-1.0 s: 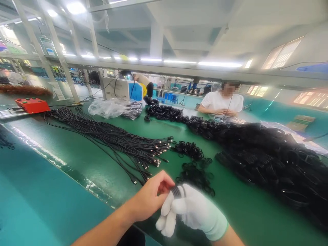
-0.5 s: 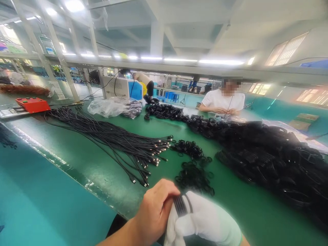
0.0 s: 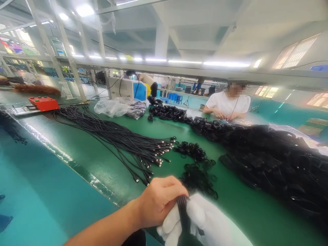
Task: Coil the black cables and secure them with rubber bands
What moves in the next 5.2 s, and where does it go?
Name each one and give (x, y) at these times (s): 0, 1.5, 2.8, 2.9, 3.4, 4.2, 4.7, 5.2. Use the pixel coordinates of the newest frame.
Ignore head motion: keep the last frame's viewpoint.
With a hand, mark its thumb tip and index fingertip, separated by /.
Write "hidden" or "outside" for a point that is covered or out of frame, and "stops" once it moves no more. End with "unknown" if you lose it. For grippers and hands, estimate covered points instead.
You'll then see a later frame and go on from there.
coiled black cable: (183, 208) (178, 191) (197, 175) (197, 175) (195, 174) (188, 180) (177, 185) (188, 190)
black rubber band: hidden hidden hidden (174, 173) (174, 181) (171, 200) (174, 200) (176, 200)
left hand: (180, 198)/(191, 201) (172, 182)/(171, 183) (169, 175)/(172, 172) (168, 174)/(171, 171) (177, 171)/(175, 176) (169, 197)/(171, 196) (178, 204)/(183, 179) (172, 189)/(171, 196)
right hand: (186, 210)/(172, 220) (169, 196)/(168, 198) (189, 170)/(189, 166) (189, 171)/(189, 166) (184, 170)/(187, 165) (183, 188)/(179, 177) (173, 201)/(172, 173) (180, 204)/(177, 181)

